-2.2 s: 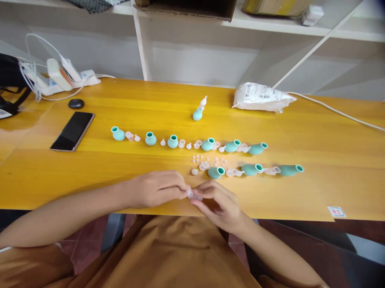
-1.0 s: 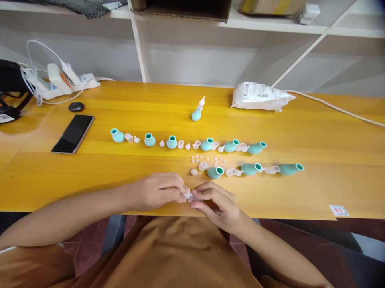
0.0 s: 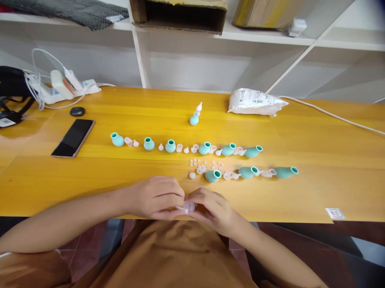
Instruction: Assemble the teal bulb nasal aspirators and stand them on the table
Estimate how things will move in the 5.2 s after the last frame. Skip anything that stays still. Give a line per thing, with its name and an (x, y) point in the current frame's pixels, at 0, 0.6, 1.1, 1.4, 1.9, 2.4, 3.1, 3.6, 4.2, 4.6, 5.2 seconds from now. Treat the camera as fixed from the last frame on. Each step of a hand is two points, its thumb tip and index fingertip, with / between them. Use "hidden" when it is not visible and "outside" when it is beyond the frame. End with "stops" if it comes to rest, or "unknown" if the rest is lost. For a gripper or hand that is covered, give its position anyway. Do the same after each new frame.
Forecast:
clear chamber with white nozzle: (188, 207) (204, 186) (213, 172) (211, 175) (220, 188) (215, 190) (229, 176) (216, 189) (210, 195) (209, 198) (202, 193)
teal bulb: (212, 176) (212, 176) (208, 178) (207, 179) (199, 190) (187, 196) (181, 194) (185, 191) (184, 192) (182, 194) (181, 190)
left hand: (184, 213)/(186, 210) (182, 211)/(186, 196) (175, 192)/(184, 194) (176, 191)/(185, 192) (184, 201)/(188, 184) (183, 206)/(193, 189) (173, 201)/(188, 191) (177, 198)/(190, 187) (175, 198)/(191, 187) (174, 198)/(189, 188) (180, 197)/(189, 183)
right hand: (187, 213)/(185, 205) (213, 188)/(204, 179) (216, 178)/(213, 172) (215, 180)/(210, 174) (215, 193)/(208, 185) (211, 197)/(203, 190) (225, 183)/(213, 178) (206, 193)/(205, 184) (203, 198)/(200, 192) (200, 201)/(199, 194) (199, 194)/(195, 186)

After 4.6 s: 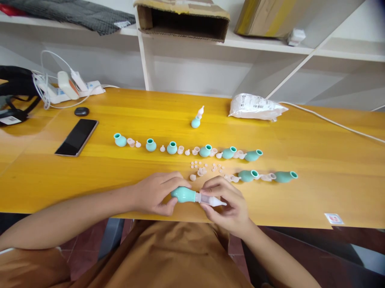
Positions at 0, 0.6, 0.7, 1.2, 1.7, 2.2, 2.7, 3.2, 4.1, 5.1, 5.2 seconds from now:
clear chamber with white nozzle: (210, 200) (203, 194) (203, 194) (204, 193) (202, 191) (202, 192) (202, 193) (200, 193) (204, 179) (211, 113) (212, 114)
teal bulb: (184, 194) (183, 190) (183, 190) (184, 191) (183, 191) (184, 191) (184, 192) (184, 192) (182, 181) (206, 122) (207, 122)
left hand: (175, 199)/(190, 190) (181, 198)/(190, 184) (181, 199)/(191, 185) (181, 204)/(197, 188) (180, 200)/(196, 193) (180, 198)/(192, 198) (180, 201)/(191, 197) (180, 196)/(190, 189) (179, 193)/(185, 171) (180, 201)/(189, 187) (180, 201)/(189, 186)
right hand: (201, 203)/(200, 195) (200, 196)/(196, 187) (200, 196)/(196, 188) (201, 196)/(197, 186) (200, 194)/(195, 186) (199, 195)/(195, 188) (199, 194)/(193, 188) (195, 195)/(191, 189) (182, 189)/(183, 176) (203, 126)/(207, 121) (205, 126)/(207, 121)

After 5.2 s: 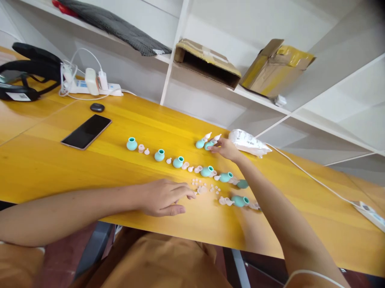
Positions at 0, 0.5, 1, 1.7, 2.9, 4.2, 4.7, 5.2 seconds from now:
white cone nozzle tip: (194, 193) (194, 193) (194, 193) (194, 193) (197, 202) (195, 204) (198, 195) (197, 205)
left hand: (186, 213)/(194, 201) (186, 212)/(196, 199) (186, 210)/(186, 208) (182, 188)/(195, 185) (187, 191)/(186, 192) (175, 188)/(175, 190) (173, 190)/(177, 191) (188, 203)/(190, 202)
right hand: (207, 148)/(209, 144) (208, 151)/(210, 146) (254, 157)/(253, 159) (207, 202)/(197, 193) (204, 206)/(197, 203) (203, 210)/(197, 205) (205, 201)/(202, 200) (203, 210)/(204, 211)

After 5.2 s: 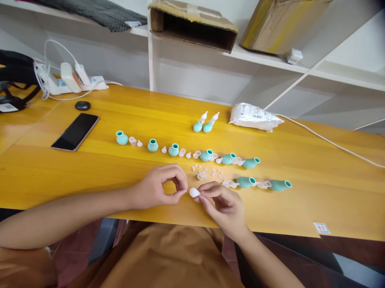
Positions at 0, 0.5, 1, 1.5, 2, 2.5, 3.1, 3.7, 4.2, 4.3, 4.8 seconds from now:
white cone nozzle tip: (194, 193) (191, 194) (192, 195) (192, 196) (191, 197) (192, 196) (192, 197) (191, 196) (185, 192) (183, 187) (185, 179)
left hand: (184, 193)/(185, 191) (187, 195)/(186, 195) (188, 197)/(188, 196) (187, 199)/(187, 198) (187, 200)/(187, 199) (188, 201)/(187, 199) (186, 202)/(188, 203) (186, 200)/(191, 201) (181, 194)/(186, 193) (180, 187)/(182, 187) (181, 180)/(186, 176)
right hand: (201, 197)/(201, 199) (197, 198)/(196, 199) (198, 198)/(198, 199) (198, 199)/(198, 200) (197, 200)/(199, 202) (197, 200)/(199, 201) (197, 201)/(199, 202) (196, 202)/(197, 202) (193, 197)/(192, 195) (203, 190)/(200, 188) (205, 178)/(199, 173)

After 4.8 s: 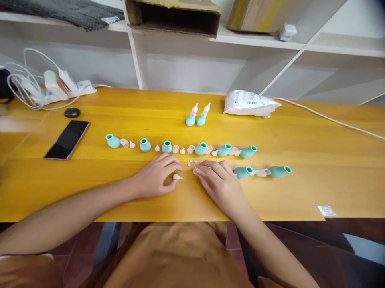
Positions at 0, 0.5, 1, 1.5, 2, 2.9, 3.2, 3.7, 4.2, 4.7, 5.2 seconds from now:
clear plastic chamber: (197, 171) (200, 171) (199, 172) (184, 189) (183, 194) (183, 197) (183, 197) (186, 194) (183, 191) stops
small translucent valve plug: hidden hidden (189, 163) (179, 181) (179, 189) (180, 196) (181, 197) (185, 193) (184, 188) stops
left hand: (177, 177)/(182, 173) (185, 164)/(186, 165) (185, 165)/(186, 169) (178, 183)/(177, 181) (179, 190)/(179, 189) (185, 201)/(178, 196) (185, 203)/(180, 198) (185, 199)/(187, 193) (182, 197)/(184, 189) (182, 197)/(185, 191) (182, 197)/(187, 187)
right hand: (200, 174)/(194, 169) (204, 174)/(200, 171) (206, 176)/(200, 172) (191, 193)/(186, 191) (188, 198)/(187, 194) (187, 202)/(186, 199) (187, 203)/(186, 200) (193, 197)/(194, 198) (191, 198)/(193, 200) (187, 198)/(185, 190) (188, 199)/(186, 191)

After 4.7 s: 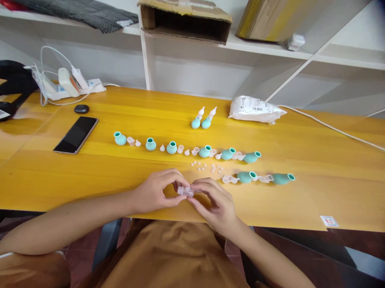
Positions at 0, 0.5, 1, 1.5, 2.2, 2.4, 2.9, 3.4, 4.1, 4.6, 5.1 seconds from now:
clear plastic chamber: (185, 191) (185, 191) (183, 186) (182, 184) (180, 184) (181, 183) (180, 184) (183, 187) (181, 188) stops
small translucent valve plug: (187, 190) (188, 189) (185, 182) (184, 181) (183, 181) (183, 179) (182, 179) (185, 184) (184, 186) stops
left hand: (185, 196)/(188, 191) (185, 197)/(190, 187) (182, 191)/(187, 184) (182, 188)/(188, 181) (180, 188)/(187, 181) (181, 187)/(185, 176) (181, 189)/(174, 184) (184, 193)/(180, 186) (185, 193)/(181, 189) (185, 193)/(178, 190) (184, 196)/(176, 193)
right hand: (190, 198)/(189, 189) (190, 199)/(190, 190) (187, 193)/(185, 185) (185, 194)/(177, 183) (185, 192)/(180, 186) (186, 192)/(180, 187) (194, 192)/(193, 187) (197, 193)/(197, 192) (200, 194)/(194, 194) stops

